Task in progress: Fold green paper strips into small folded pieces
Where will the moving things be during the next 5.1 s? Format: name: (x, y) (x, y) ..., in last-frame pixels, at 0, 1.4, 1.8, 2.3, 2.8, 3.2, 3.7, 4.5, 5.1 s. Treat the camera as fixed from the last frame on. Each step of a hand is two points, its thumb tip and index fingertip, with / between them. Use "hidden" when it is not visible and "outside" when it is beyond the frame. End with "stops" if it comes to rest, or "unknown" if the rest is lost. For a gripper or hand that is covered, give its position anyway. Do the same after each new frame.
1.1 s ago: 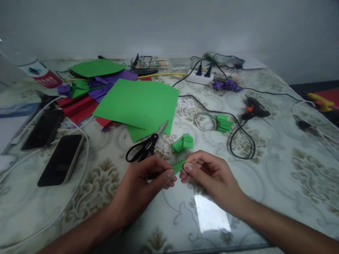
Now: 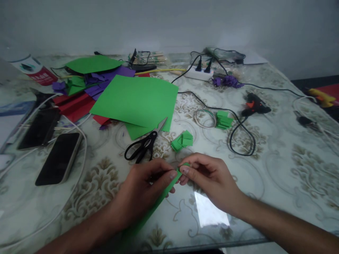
long green paper strip: (158, 202) (151, 211) (151, 214) (152, 208) (153, 207) (153, 207) (155, 203) (161, 199) (167, 193)
left hand: (175, 173)/(178, 182) (172, 175)/(175, 181) (171, 176)/(174, 184) (170, 172)/(171, 181) (171, 171)/(171, 179) (170, 171)/(170, 179) (173, 170)/(173, 178) (171, 174)/(173, 182) (172, 174)/(174, 181)
right hand: (180, 168)/(180, 170) (177, 172)/(180, 172) (178, 172)/(180, 174) (180, 169)/(182, 174) (176, 175)/(180, 175) (176, 175)/(180, 178) (179, 171)/(183, 173) (187, 159)/(186, 163) (177, 175)/(180, 172)

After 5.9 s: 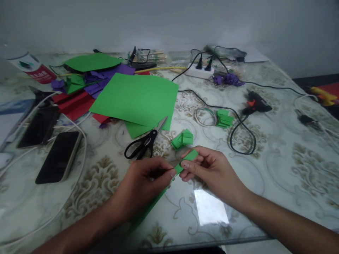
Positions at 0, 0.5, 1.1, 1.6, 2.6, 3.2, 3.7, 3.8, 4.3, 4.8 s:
long green paper strip: (164, 190) (161, 190) (161, 190) (161, 195) (167, 180) (176, 176) (192, 195) (192, 194) (194, 203) (188, 210)
left hand: (174, 172)/(174, 181) (176, 169)/(174, 178) (176, 170)/(174, 178) (176, 173)/(173, 181) (158, 172)/(156, 170) (164, 163)/(161, 156) (173, 167)/(167, 158) (174, 167)/(167, 157) (174, 169)/(167, 182) (181, 178)/(169, 190)
right hand: (181, 167)/(182, 163) (177, 172)/(181, 181) (180, 168)/(179, 183) (175, 177)/(178, 174) (172, 179)/(173, 186) (176, 171)/(177, 192) (173, 174)/(169, 190) (173, 174)/(170, 190) (174, 176)/(174, 182) (175, 172)/(180, 179)

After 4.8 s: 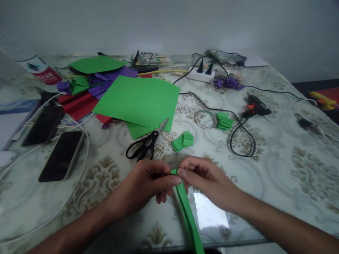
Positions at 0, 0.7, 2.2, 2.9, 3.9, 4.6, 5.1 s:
long green paper strip: (188, 210) (191, 209) (204, 210) (205, 212) (205, 213) (203, 213) (200, 211)
left hand: (181, 179)/(169, 190) (178, 178)/(176, 181) (179, 181)/(177, 178) (178, 181)/(176, 178) (174, 176)/(177, 175) (174, 175)/(173, 184) (171, 175)/(170, 185)

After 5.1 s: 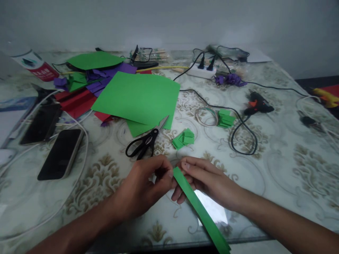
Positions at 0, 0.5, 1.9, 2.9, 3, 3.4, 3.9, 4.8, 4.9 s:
long green paper strip: (201, 210) (205, 204) (209, 209) (204, 198) (203, 196) (205, 197) (207, 199) (202, 197) (202, 198)
left hand: (172, 173)/(170, 183) (169, 170)/(169, 181) (170, 176)/(171, 183) (168, 168)/(168, 177) (167, 166)/(167, 175) (167, 165)/(166, 174) (166, 163)/(162, 173) (175, 168)/(169, 181) (176, 168)/(170, 181)
right hand: (178, 165)/(177, 178) (177, 170)/(180, 181) (177, 174)/(181, 175) (177, 172)/(179, 183) (177, 170)/(179, 183) (176, 171)/(179, 183) (176, 171)/(181, 184) (176, 174)/(175, 182) (177, 173)/(174, 184)

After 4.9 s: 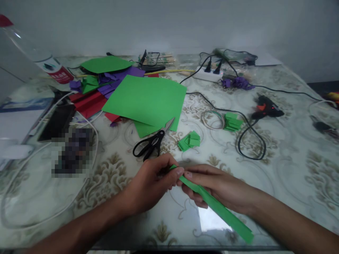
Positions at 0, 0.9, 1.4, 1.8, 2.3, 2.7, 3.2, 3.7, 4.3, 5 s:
long green paper strip: (209, 200) (211, 201) (205, 199) (203, 197) (202, 197) (203, 199) (198, 192) (183, 177) (181, 177) (180, 176)
left hand: (182, 169)/(176, 181) (184, 171)/(181, 183) (181, 171)/(179, 178) (182, 172)/(179, 180) (181, 172)/(179, 179) (181, 172)/(180, 179) (178, 170)/(177, 177) (175, 165)/(173, 170) (175, 169)/(175, 174) (175, 170)/(175, 174)
right hand: (184, 174)/(180, 185) (182, 174)/(180, 197) (180, 177)/(176, 199) (181, 175)/(174, 198) (180, 177)/(175, 198) (179, 178)/(175, 198) (179, 179)/(176, 196) (183, 174)/(183, 200) (182, 178)/(181, 197) (182, 176)/(180, 192)

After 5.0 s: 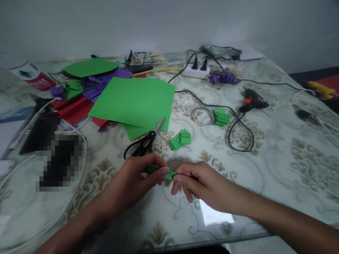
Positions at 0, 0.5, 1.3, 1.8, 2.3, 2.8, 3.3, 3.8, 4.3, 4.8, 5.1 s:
long green paper strip: (172, 176) (171, 180) (170, 173) (173, 175) (174, 174) (171, 172) (172, 173) (168, 167) (169, 168) (165, 164) (167, 170)
left hand: (166, 170)/(167, 175) (168, 174)/(168, 180) (161, 169)/(161, 174) (168, 174)/(169, 178) (167, 174)/(171, 178) (165, 171)/(167, 174) (168, 174)/(172, 174) (162, 167)/(165, 169) (162, 167)/(166, 170) (159, 162)/(161, 166) (166, 166)/(166, 172)
right hand: (173, 176)/(173, 192) (173, 179)/(173, 193) (177, 176)/(181, 189) (178, 177)/(180, 188) (177, 174)/(180, 186) (176, 173)/(179, 183) (176, 174)/(175, 180) (179, 166)/(180, 172) (177, 167)/(179, 170) (182, 155)/(183, 158) (179, 161)/(180, 160)

